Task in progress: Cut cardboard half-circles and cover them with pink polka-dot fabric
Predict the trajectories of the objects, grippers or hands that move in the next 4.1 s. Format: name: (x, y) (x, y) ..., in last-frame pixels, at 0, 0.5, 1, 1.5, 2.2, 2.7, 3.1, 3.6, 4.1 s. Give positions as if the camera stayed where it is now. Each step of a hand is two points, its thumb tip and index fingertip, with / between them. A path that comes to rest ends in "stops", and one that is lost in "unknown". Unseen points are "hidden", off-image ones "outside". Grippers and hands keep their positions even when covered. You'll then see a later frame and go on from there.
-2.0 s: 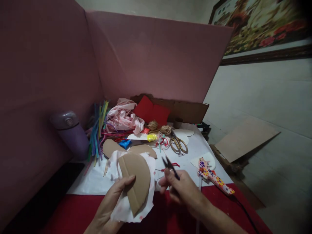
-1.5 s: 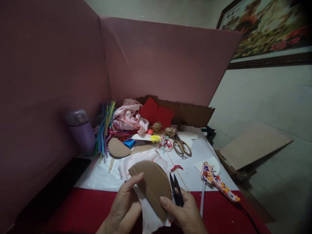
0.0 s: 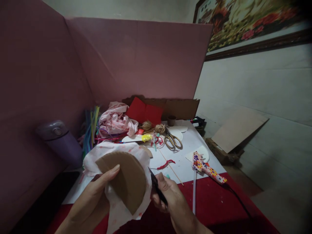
cardboard half-circle with pink polka-dot fabric: (123, 180) (125, 180) (125, 180) (125, 181) (128, 182) (128, 181) (128, 182) (129, 183) (130, 185)
black thread snips: (157, 187) (155, 184) (156, 183) (156, 182) stops
left hand: (123, 169)/(125, 157) (124, 169)/(126, 160) (125, 169)/(126, 159) (126, 169)/(127, 160) (130, 171)/(130, 163) (132, 171)/(131, 160) (130, 170)/(130, 162) (132, 171)/(132, 165) (134, 173)/(134, 167)
right hand: (156, 172)/(153, 188) (157, 172)/(157, 190) stops

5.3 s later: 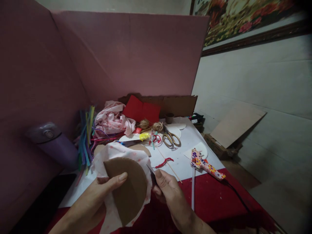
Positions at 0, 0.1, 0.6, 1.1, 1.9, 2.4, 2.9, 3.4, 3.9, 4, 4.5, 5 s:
black thread snips: (154, 178) (154, 177) (154, 179) (154, 178) (155, 178) (156, 179) (162, 181) (160, 187) (153, 179) stops
left hand: (129, 174)/(132, 169) (130, 175)/(133, 170) (130, 173)/(133, 170) (132, 177)/(135, 176) (133, 180)/(137, 178) (134, 180)/(137, 178) (132, 178)/(136, 176) (128, 176)/(132, 176) (132, 181)/(135, 180) (132, 181)/(135, 180) (134, 181)/(133, 182) (134, 181)/(134, 184)
right hand: (156, 169)/(156, 186) (155, 168)/(155, 185) (157, 169)/(154, 186) (156, 169)/(156, 186) (157, 169)/(155, 187) (156, 171)/(155, 187) (161, 166)/(154, 184) (161, 171)/(153, 195) (155, 168)/(152, 185) stops

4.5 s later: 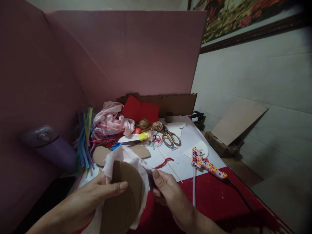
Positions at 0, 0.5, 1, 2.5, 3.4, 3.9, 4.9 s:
cardboard half-circle with pink polka-dot fabric: (123, 194) (124, 194) (124, 196) (125, 197) (125, 201) (124, 202) (128, 204)
left hand: (132, 184)/(132, 185) (131, 184)/(133, 187) (132, 186)/(133, 192) (132, 192)/(136, 191) (129, 200)/(137, 192) (126, 202)/(135, 193) (129, 204)/(136, 194)

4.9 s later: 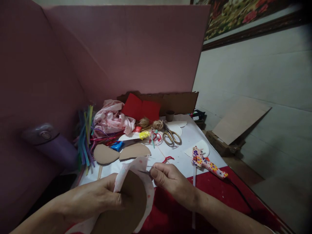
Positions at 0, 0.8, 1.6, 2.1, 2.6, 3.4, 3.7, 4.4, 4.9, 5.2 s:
cardboard half-circle with pink polka-dot fabric: (127, 202) (128, 204) (128, 206) (129, 206) (128, 207) (128, 208) (128, 201) (134, 182) (145, 192) (145, 200)
black thread snips: (150, 174) (148, 172) (148, 173) (147, 172) (151, 173) (165, 168) (160, 168) (163, 164) (199, 194) (193, 202)
left hand: (128, 202)/(136, 192) (130, 205)/(136, 196) (130, 209)/(136, 200) (131, 210)/(139, 203) (130, 212)/(137, 202) (132, 214)/(140, 203) (139, 198)/(146, 199) (128, 209)/(148, 176) unknown
right hand: (150, 169)/(154, 184) (148, 170)/(155, 184) (148, 171)/(150, 182) (147, 171)/(148, 181) (151, 171)/(154, 181) (151, 180)/(158, 178) (146, 190)/(151, 175) (145, 174)/(152, 170) (175, 198)/(181, 185) (170, 211)/(173, 201)

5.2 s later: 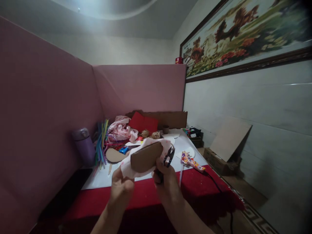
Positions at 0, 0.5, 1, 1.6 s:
cardboard half-circle with pink polka-dot fabric: (146, 157) (141, 152) (132, 146) (127, 141)
black thread snips: (168, 158) (158, 159) (149, 161) (152, 171)
right hand: (156, 157)/(160, 163) (151, 155)/(152, 161) (142, 157)/(142, 165) (152, 157)/(145, 170)

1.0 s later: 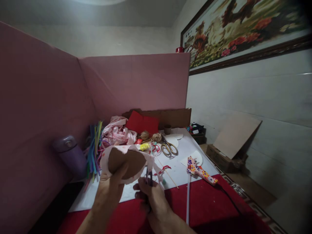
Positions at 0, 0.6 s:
cardboard half-circle with pink polka-dot fabric: (126, 163) (119, 155)
black thread snips: (149, 179) (154, 191)
left hand: (128, 160)/(118, 149) (120, 148)/(121, 141)
right hand: (140, 177)/(141, 182) (153, 173)/(145, 188)

